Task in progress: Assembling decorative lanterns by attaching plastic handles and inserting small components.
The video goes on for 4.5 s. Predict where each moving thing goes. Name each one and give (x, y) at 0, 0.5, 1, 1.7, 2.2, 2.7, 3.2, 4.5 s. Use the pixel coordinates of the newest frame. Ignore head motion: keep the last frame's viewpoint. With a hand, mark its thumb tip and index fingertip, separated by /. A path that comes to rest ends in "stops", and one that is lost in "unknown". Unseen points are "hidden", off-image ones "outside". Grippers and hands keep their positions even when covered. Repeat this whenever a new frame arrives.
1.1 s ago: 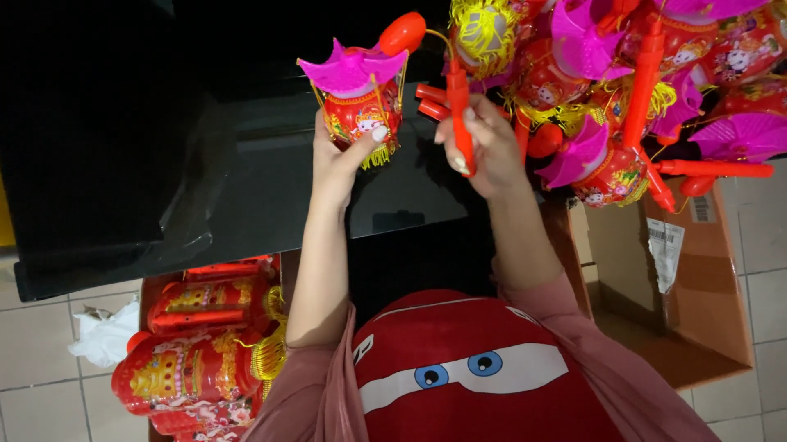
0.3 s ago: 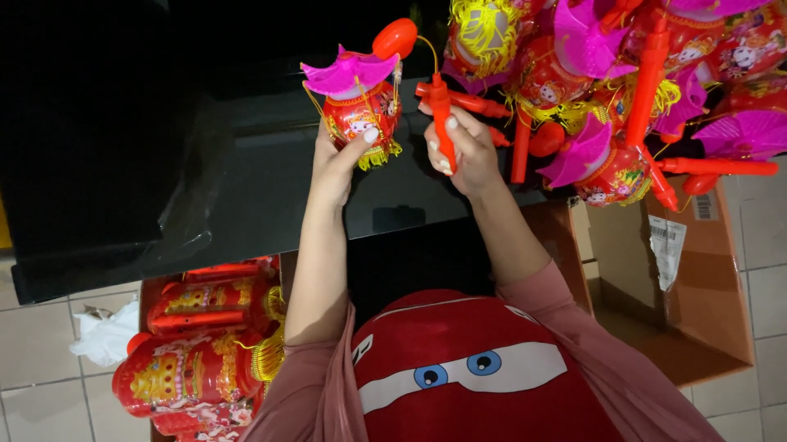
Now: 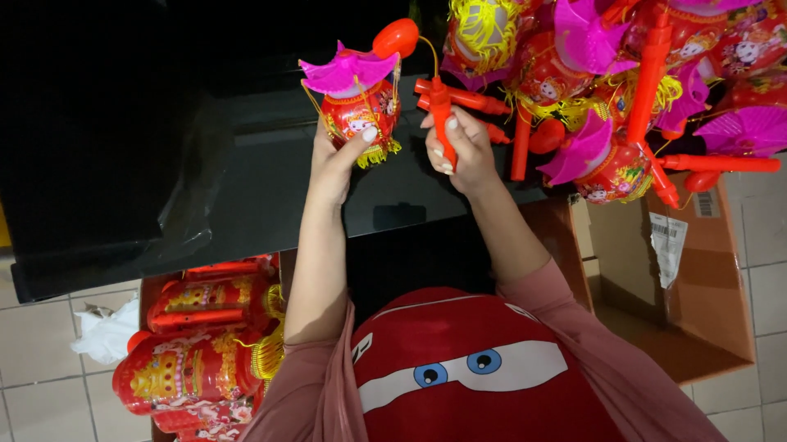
red lantern with magenta roof and yellow tassel: (357, 107) (340, 114) (303, 81) stops
red plastic handle with corded bulb: (441, 117) (433, 115) (411, 108) (414, 72) (402, 78) stops
left hand: (374, 133)/(357, 97) (373, 129)/(326, 109) (421, 121)/(394, 89) (392, 43)/(412, 27) (376, 55)/(390, 34) (374, 62)/(387, 37) stops
right hand: (447, 117)/(425, 125) (441, 108)/(417, 116) (425, 118)/(415, 89) (437, 108)/(423, 102) (427, 115)/(429, 105) (438, 114)/(440, 98) (447, 114)/(440, 91) (443, 114)/(431, 97)

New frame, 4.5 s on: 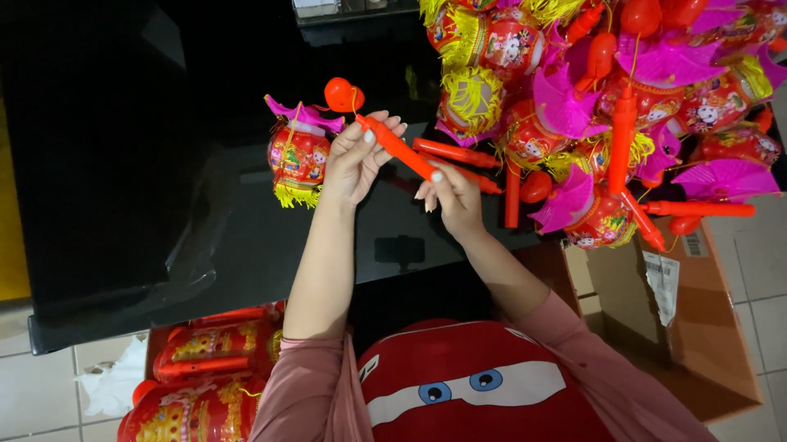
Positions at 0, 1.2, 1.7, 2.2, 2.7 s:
red plastic handle with corded bulb: (398, 147) (343, 135) (355, 142) (364, 149) (361, 148)
blue and white battery: hidden (377, 148) (384, 101) (376, 118) hidden
left hand: (374, 135)/(383, 113) (327, 112)/(338, 120) (344, 118)/(350, 131) (355, 128)/(361, 141) (353, 125)/(358, 139)
right hand: (436, 175)/(425, 159) (375, 155)/(375, 133) (395, 115)/(394, 101) (386, 112)/(387, 100) (387, 127)/(384, 105)

